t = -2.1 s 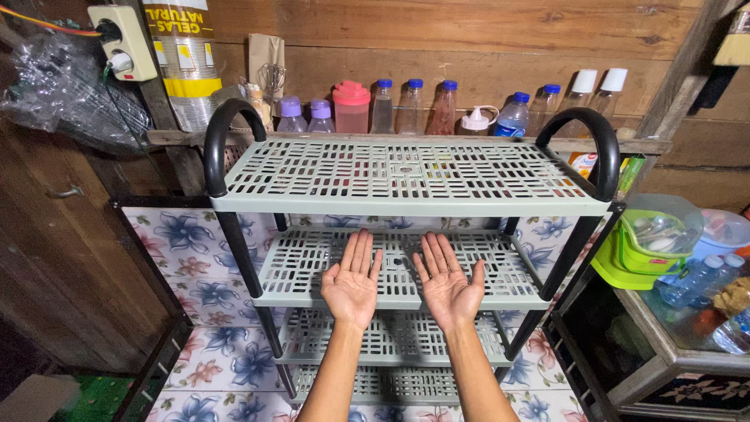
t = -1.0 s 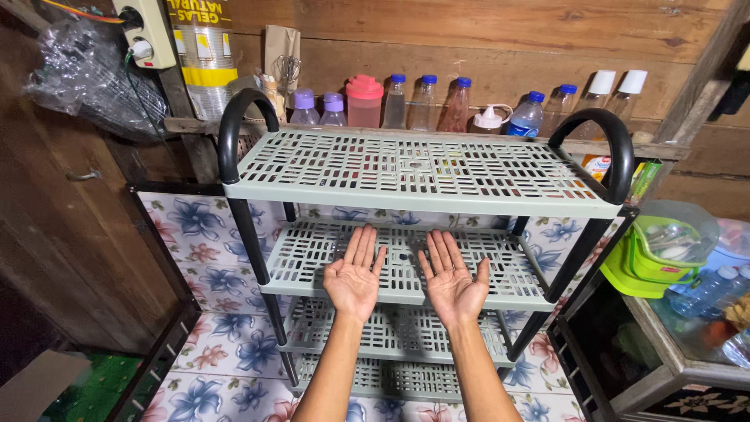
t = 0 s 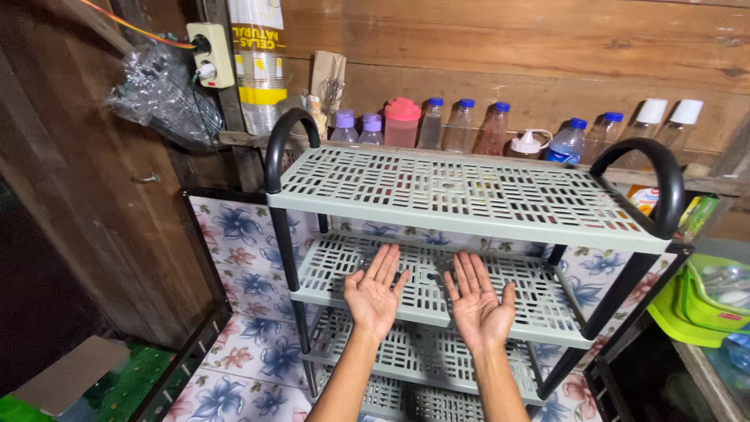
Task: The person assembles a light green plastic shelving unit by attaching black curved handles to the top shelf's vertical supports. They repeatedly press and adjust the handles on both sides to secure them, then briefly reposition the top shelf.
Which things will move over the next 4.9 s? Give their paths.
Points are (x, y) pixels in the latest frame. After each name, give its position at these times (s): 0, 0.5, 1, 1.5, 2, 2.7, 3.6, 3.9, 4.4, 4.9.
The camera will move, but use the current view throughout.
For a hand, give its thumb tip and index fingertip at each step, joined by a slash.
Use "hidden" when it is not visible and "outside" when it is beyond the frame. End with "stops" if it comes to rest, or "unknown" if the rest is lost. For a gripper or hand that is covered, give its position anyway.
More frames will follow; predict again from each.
black curved handle: (286, 123) (286, 123) (286, 123) (295, 127) (302, 124) (300, 122) (295, 118) (292, 118) (261, 115) (223, 117)
left hand: (360, 270)/(387, 245) (293, 224)/(309, 214) (277, 190)/(281, 184) (271, 168)/(274, 158) (306, 142)/(320, 145) (316, 143)/(312, 138) (303, 133)/(307, 131) (290, 137)/(283, 120) (237, 134)/(234, 122) (179, 140)/(175, 134)
right hand: (514, 280)/(470, 254) (461, 261)/(430, 250) (280, 155)/(308, 129) (274, 134)/(272, 142) (269, 138)/(274, 147) (265, 140)/(275, 145) (262, 141)/(276, 144) (262, 142)/(272, 144) (262, 148)/(270, 153) (256, 152)/(265, 154)

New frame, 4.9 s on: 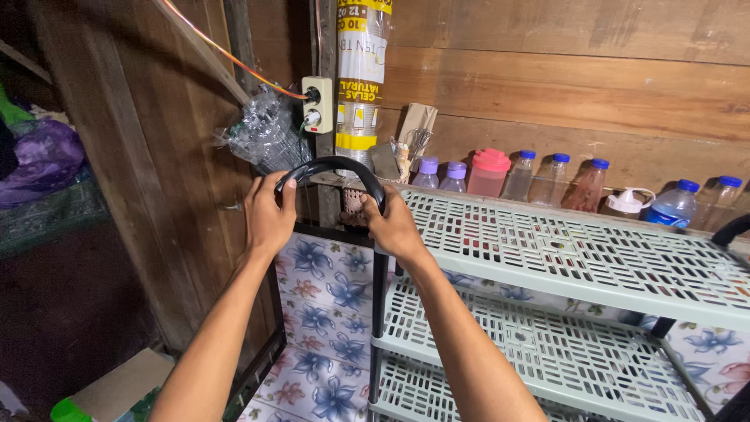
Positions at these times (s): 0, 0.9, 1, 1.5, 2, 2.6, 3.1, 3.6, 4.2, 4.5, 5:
black curved handle: (333, 162) (314, 177) (312, 182) (326, 200) (362, 218) (407, 215) (439, 199) (451, 191) (450, 183) (445, 178) (428, 167)
left hand: (292, 181)/(287, 175) (269, 227)/(259, 203) (272, 235)/(257, 203) (299, 287)/(289, 232) (363, 299)/(364, 247) (436, 282)/(429, 205) (459, 230)/(448, 155) (463, 211)/(445, 156) (467, 198)/(442, 155) (462, 190)/(443, 165) (442, 174)/(425, 168)
right hand: (361, 197)/(366, 198) (376, 218)/(385, 210) (382, 222)/(385, 213) (368, 216)/(385, 217) (368, 225)/(386, 217) (354, 241)/(375, 205) (366, 230)/(378, 211) (364, 234)/(378, 215) (365, 235)/(378, 222) (365, 240)/(376, 241) (367, 231)/(374, 243)

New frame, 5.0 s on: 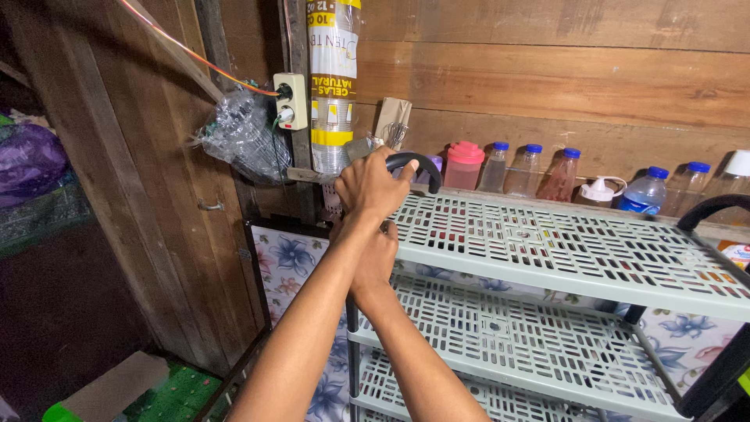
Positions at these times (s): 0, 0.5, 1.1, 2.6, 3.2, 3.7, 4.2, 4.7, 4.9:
black curved handle: (398, 159) (384, 154) (389, 155) (327, 164) (300, 166) (291, 173) (286, 185) (281, 195) (281, 201)
left hand: (413, 166)/(397, 160) (394, 160)/(378, 146) (391, 160)/(399, 142) (325, 170)/(327, 154) (270, 187)/(275, 164) (246, 199)/(249, 172) (231, 224)/(228, 195) (224, 252)/(224, 220) (228, 264)/(225, 230)
right hand: (340, 226)/(349, 238) (334, 237)/(347, 217) (337, 219)/(355, 218) stops

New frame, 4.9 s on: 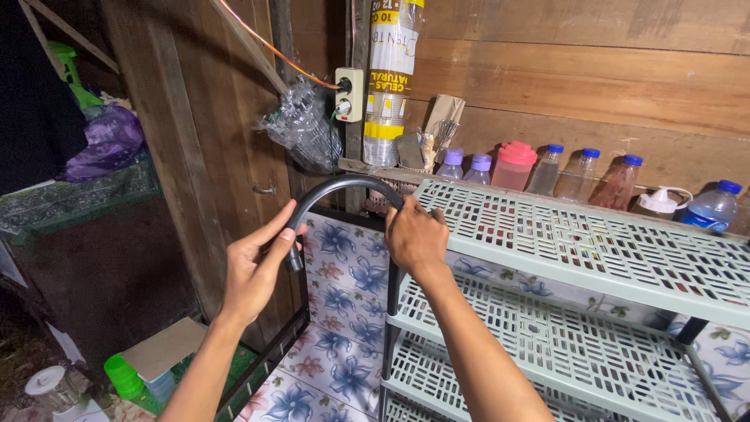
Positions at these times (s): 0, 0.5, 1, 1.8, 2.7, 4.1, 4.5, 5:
black curved handle: (340, 182) (345, 191) (348, 192) (376, 195) (443, 188) (469, 154) (460, 152) (451, 150)
left hand: (292, 233)/(291, 203) (319, 263)/(312, 221) (326, 262)/(320, 218) (375, 275)/(377, 210) (468, 231)/(485, 183) (480, 165)/(485, 137) (467, 160)/(471, 135) (455, 159)/(459, 137)
right hand: (391, 211)/(407, 210) (392, 208)/(412, 203) (390, 209)/(410, 205) (398, 207)/(418, 205) (392, 217)/(400, 192) (398, 226)/(410, 204) (396, 226)/(409, 203) (393, 225)/(404, 202)

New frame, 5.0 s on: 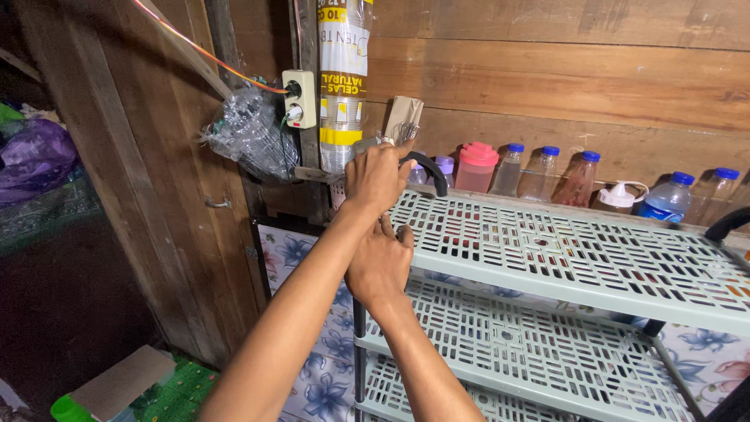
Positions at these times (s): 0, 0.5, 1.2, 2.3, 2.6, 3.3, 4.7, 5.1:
black curved handle: (405, 157) (395, 155) (379, 162) (380, 167) (380, 165) (364, 167) (311, 168) (303, 176)
left hand: (410, 166)/(413, 143) (395, 161)/(399, 143) (383, 168)/(383, 165) (391, 178)/(389, 162) (400, 177)/(400, 163) (372, 172)/(371, 159) (267, 184)/(268, 177) (254, 197)/(254, 188)
right hand: (350, 241)/(360, 215) (352, 228)/(371, 218) (345, 243)/(357, 218) (350, 214)/(363, 225) (348, 213)/(365, 229) (348, 215)/(364, 222) (352, 222)/(370, 223) (354, 223)/(372, 224)

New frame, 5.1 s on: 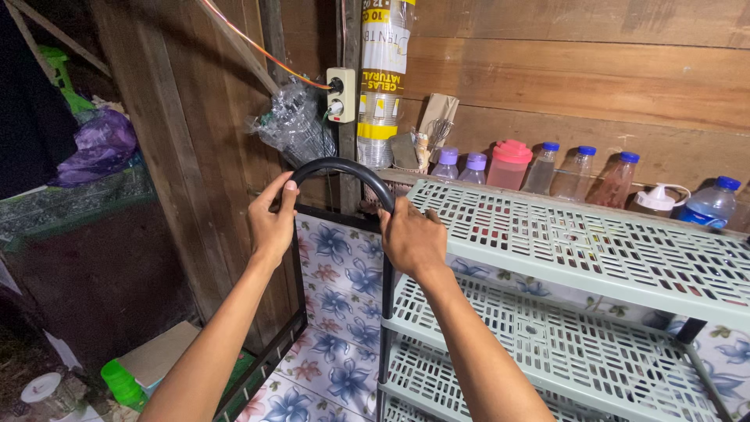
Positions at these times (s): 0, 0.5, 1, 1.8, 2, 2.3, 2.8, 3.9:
black curved handle: (339, 164) (333, 173) (333, 189) (377, 213) (378, 212) (392, 219) (419, 210) (461, 184)
left hand: (294, 181)/(294, 173) (276, 209)/(276, 193) (291, 251)/(291, 227) (373, 280)/(369, 263) (384, 282)/(380, 228) (415, 284)/(410, 223) (438, 252)/(452, 197) (475, 196)/(451, 178)
right hand: (384, 211)/(400, 213) (384, 214)/(402, 212) (384, 215)/(403, 211) (384, 223)/(406, 209) (397, 230)/(407, 210) (389, 230)/(396, 216) (379, 235)/(384, 202) (387, 220)/(399, 215)

